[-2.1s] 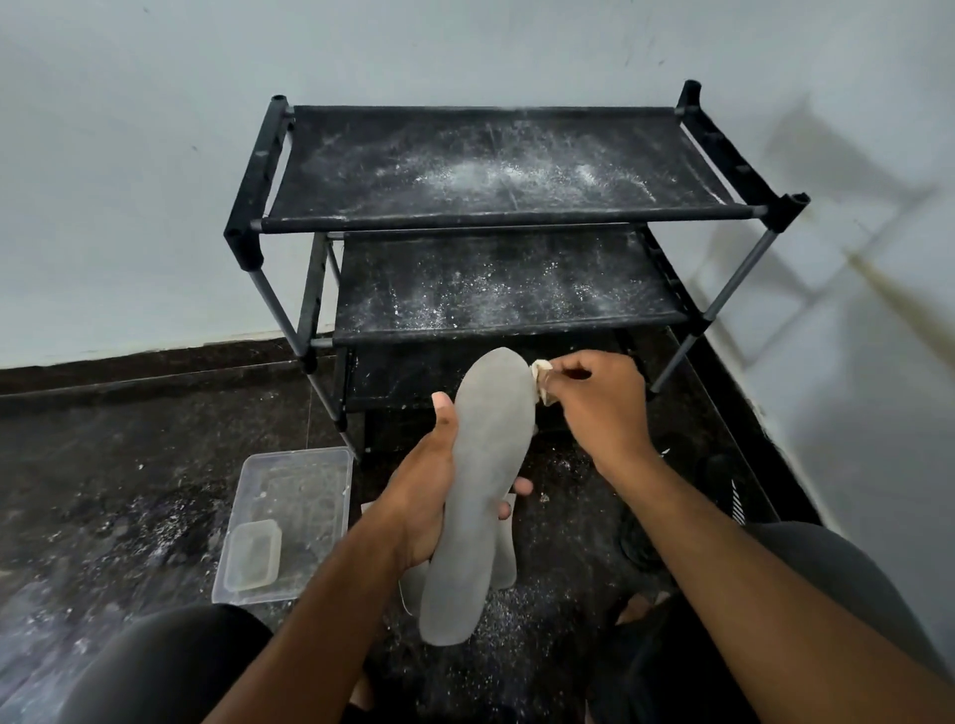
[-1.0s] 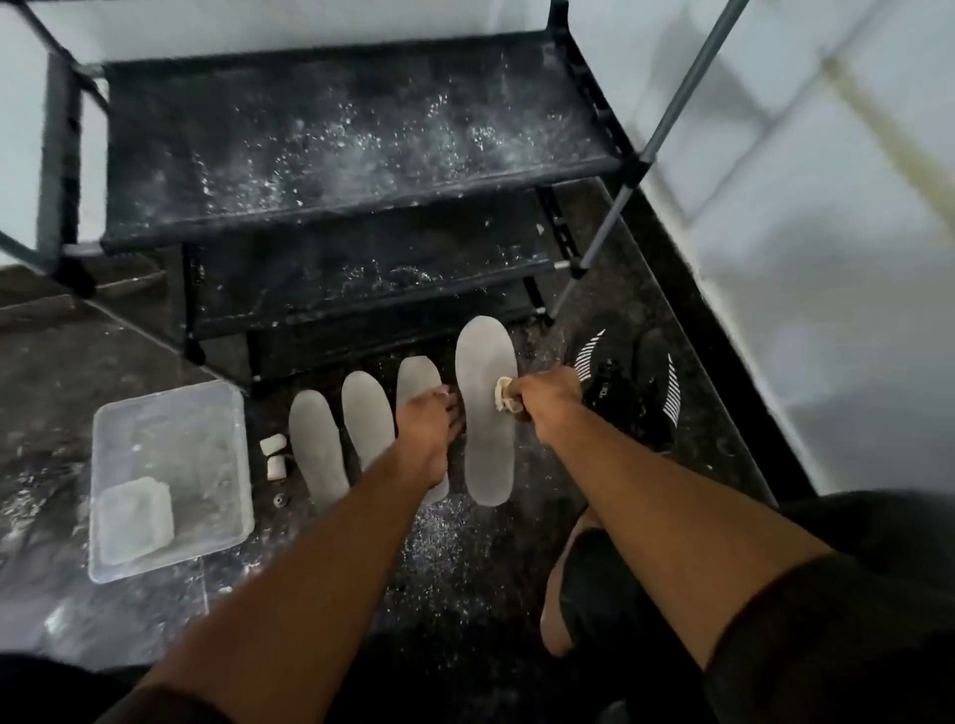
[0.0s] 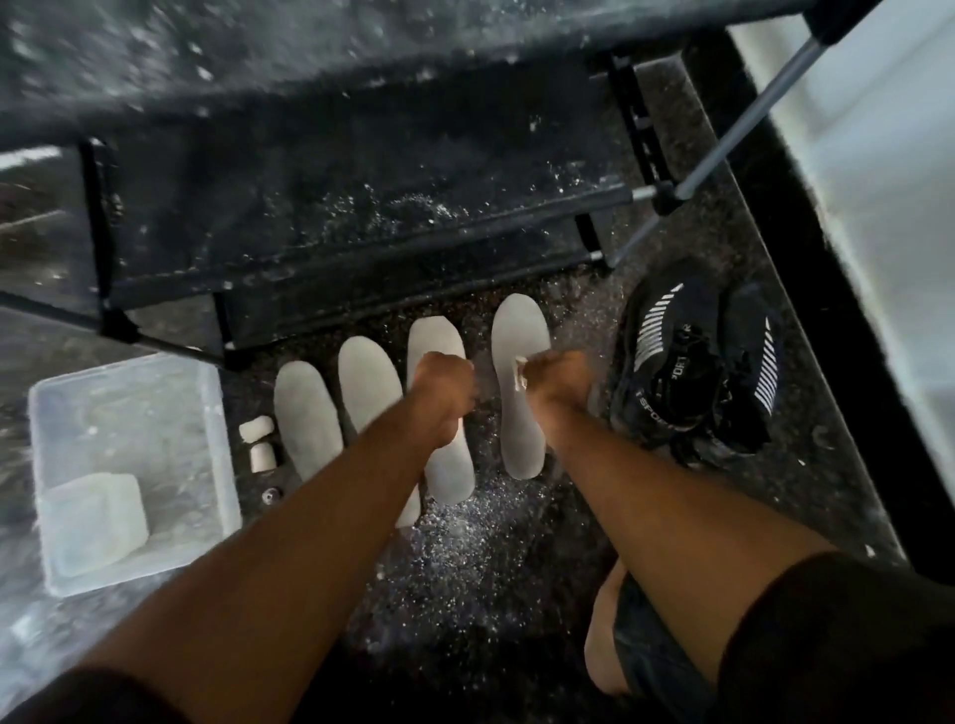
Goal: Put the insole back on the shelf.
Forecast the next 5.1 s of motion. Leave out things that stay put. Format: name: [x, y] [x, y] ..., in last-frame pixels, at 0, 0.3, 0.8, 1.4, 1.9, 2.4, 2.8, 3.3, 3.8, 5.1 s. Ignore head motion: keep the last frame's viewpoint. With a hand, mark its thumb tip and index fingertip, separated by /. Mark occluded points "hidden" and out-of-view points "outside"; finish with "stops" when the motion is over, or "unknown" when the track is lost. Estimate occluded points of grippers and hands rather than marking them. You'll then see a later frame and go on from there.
grey insole: [373, 406] [373, 406] [373, 406] [373, 406] [373, 406] [373, 406] [373, 406] [373, 406] [371, 426] [261, 278]
grey insole: [310, 430] [310, 430] [310, 430] [310, 430] [310, 430] [310, 430] [310, 430] [310, 430] [327, 455] [102, 319]
small cream sponge: [521, 373] [347, 371] [116, 449] [108, 524] [99, 497] stops
left hand: [468, 375]/[470, 373] [271, 379]/[280, 390] [14, 500]/[51, 500] [48, 564]/[52, 553] [69, 535]/[81, 520] [203, 474]/[217, 472] [293, 482]/[302, 481] [287, 449]/[282, 452] [292, 448]/[297, 452] outside
right hand: [529, 364]/[527, 366] [339, 358]/[334, 361] [65, 460]/[77, 475] [57, 533]/[79, 527] [85, 504]/[91, 507] [258, 421]/[260, 438] [395, 427]/[405, 430] [380, 417]/[405, 411] [391, 408]/[393, 407] [321, 223]/[308, 234]

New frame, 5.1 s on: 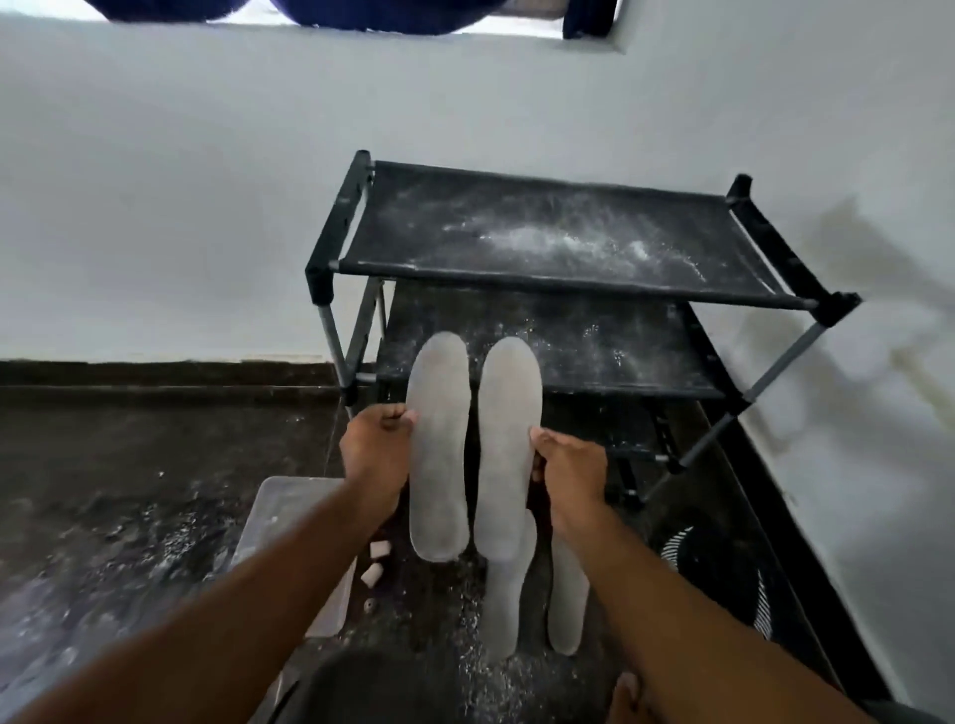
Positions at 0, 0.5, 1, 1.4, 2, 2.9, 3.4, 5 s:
grey insole: [569, 590] [569, 590] [569, 590] [569, 590] [569, 590] [570, 575] [605, 536] [629, 356]
grey insole with blunt toe: [504, 590] [504, 590] [504, 590] [504, 590] [504, 590] [522, 568] [541, 532] [568, 350]
grey insole: [506, 446] [500, 363] [490, 363] [480, 357] stops
grey insole: [439, 446] [433, 358] [436, 358] [428, 352] stops
left hand: [407, 411]/[413, 409] [407, 323]/[414, 327] [414, 324]/[415, 340] [501, 398]/[502, 401] [498, 571]/[502, 571] [502, 578]/[499, 568] [520, 544]/[511, 534] [550, 347]/[531, 348]
right hand: [535, 433]/[528, 436] [531, 345]/[528, 344] [513, 351]/[516, 355] [574, 438]/[563, 439] [604, 587]/[599, 581] [592, 597]/[589, 595] [632, 563]/[616, 551] [666, 359]/[667, 367]

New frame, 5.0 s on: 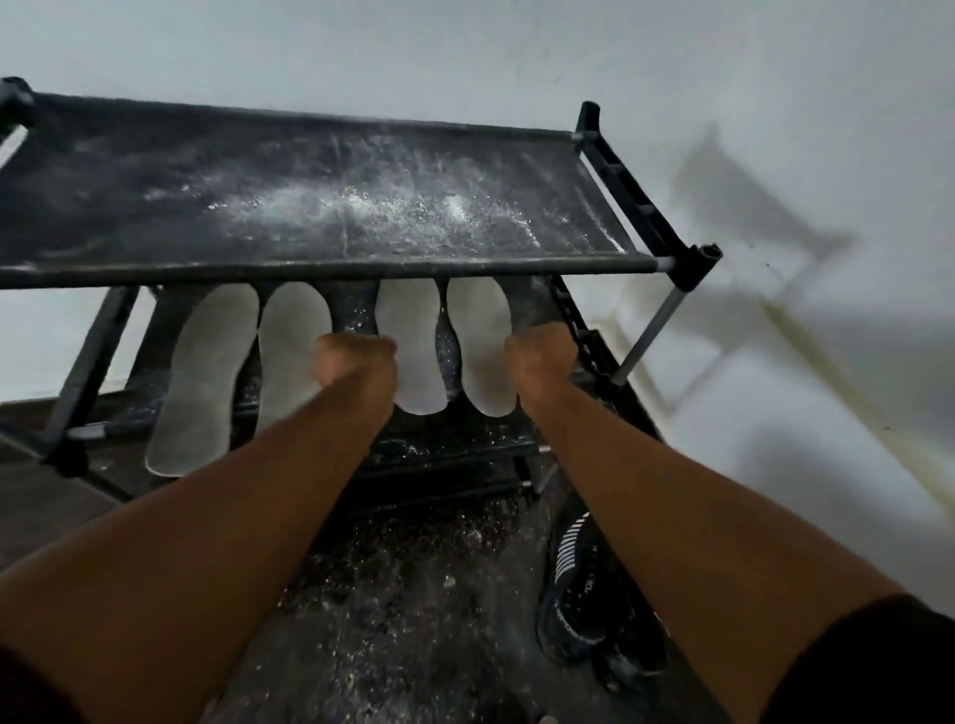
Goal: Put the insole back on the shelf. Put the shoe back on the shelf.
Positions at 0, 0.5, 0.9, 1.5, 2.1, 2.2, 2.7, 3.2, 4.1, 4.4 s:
black sneaker with white stripes: [575, 582] [575, 582] [575, 582] [586, 566] [628, 523] [652, 504] outside outside [210, 72] [214, 113]
black sneaker with white stripes: [634, 642] [634, 642] [634, 642] [648, 591] [703, 546] [746, 532] outside outside [354, 79] [386, 130]
left hand: [383, 344]/[364, 347] [510, 471]/[518, 470] [583, 594]/[592, 586] [591, 634]/[592, 630] [644, 585]/[652, 588] [675, 572]/[688, 575] outside [417, 51]/[484, 51] [222, 148]/[267, 118] [43, 155]/[94, 156]
right hand: [522, 343]/[527, 351] [580, 444]/[566, 446] [622, 594]/[630, 602] [620, 678]/[623, 658] [690, 605]/[684, 595] [728, 599]/[718, 585] outside [609, 113]/[585, 129] [329, 172]/[359, 157] [55, 56]/[118, 139]

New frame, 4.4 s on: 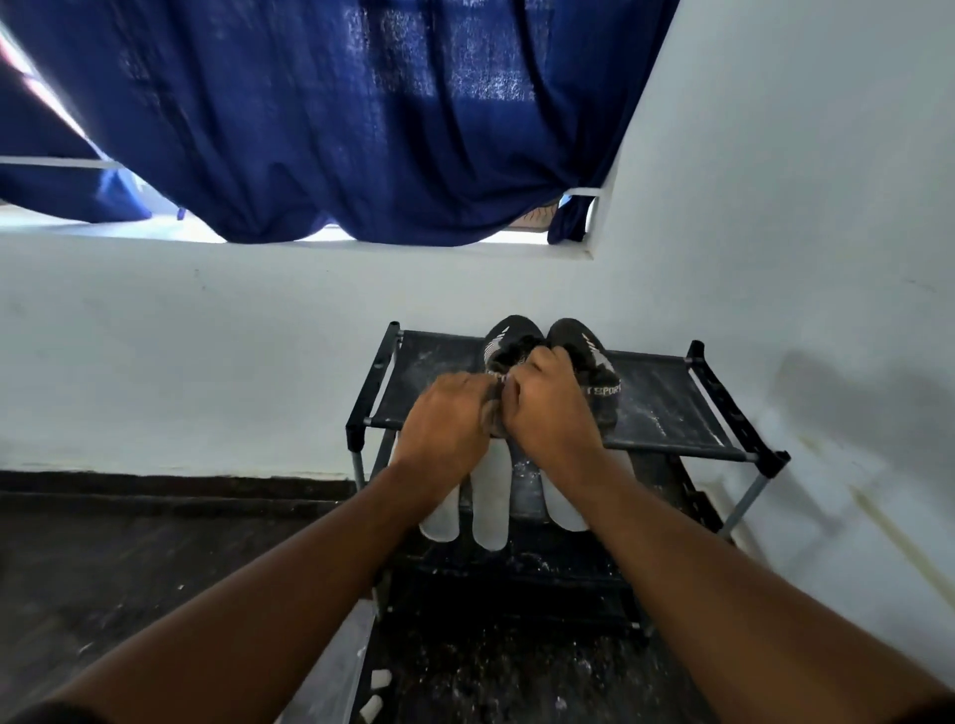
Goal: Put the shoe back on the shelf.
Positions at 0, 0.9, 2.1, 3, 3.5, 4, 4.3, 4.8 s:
small white cylinder: [380, 678] [380, 678] [380, 678] [371, 670] outside outside stops
small white cylinder: [370, 708] [370, 708] [370, 708] [355, 704] outside outside outside outside
left hand: [489, 398]/[497, 396] [311, 536]/[320, 536] [369, 713]/[367, 695] [357, 692]/[351, 688] outside outside outside outside
right hand: [517, 378]/[520, 398] [356, 517]/[363, 533] [381, 684]/[382, 684] [371, 676]/[372, 663] outside outside/[299, 721] [368, 709]/[365, 702] outside

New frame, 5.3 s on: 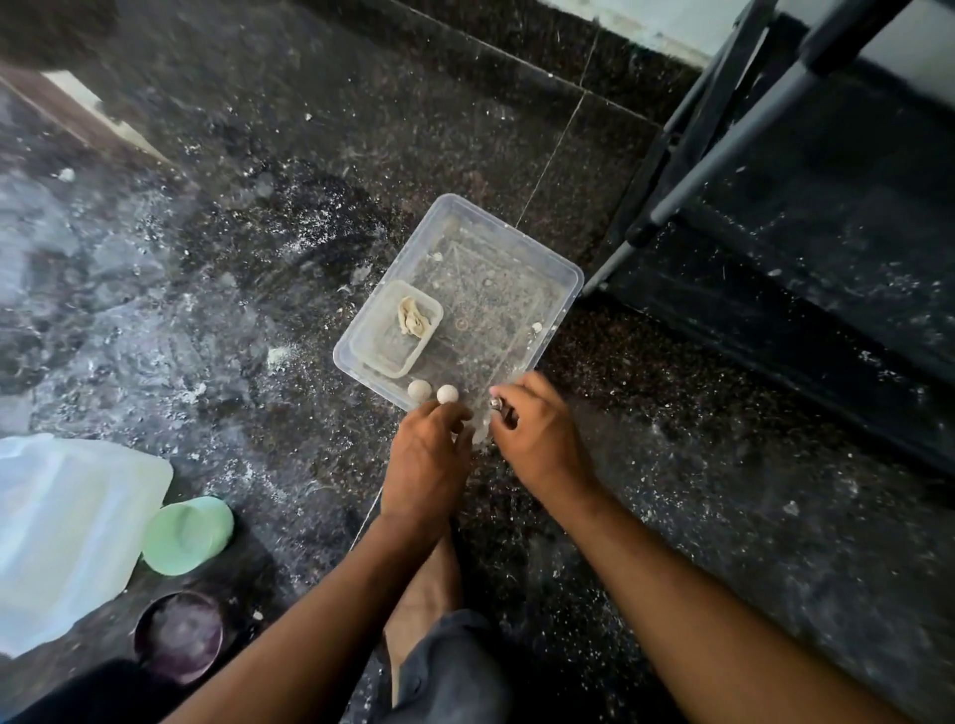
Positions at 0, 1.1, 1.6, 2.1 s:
left hand: [469, 429]/[469, 417] [452, 398]/[451, 381] [435, 404]/[437, 401] [433, 404]/[435, 407]
right hand: [494, 409]/[496, 390] [457, 411]/[461, 390] [447, 395]/[448, 388] [446, 393]/[455, 393]

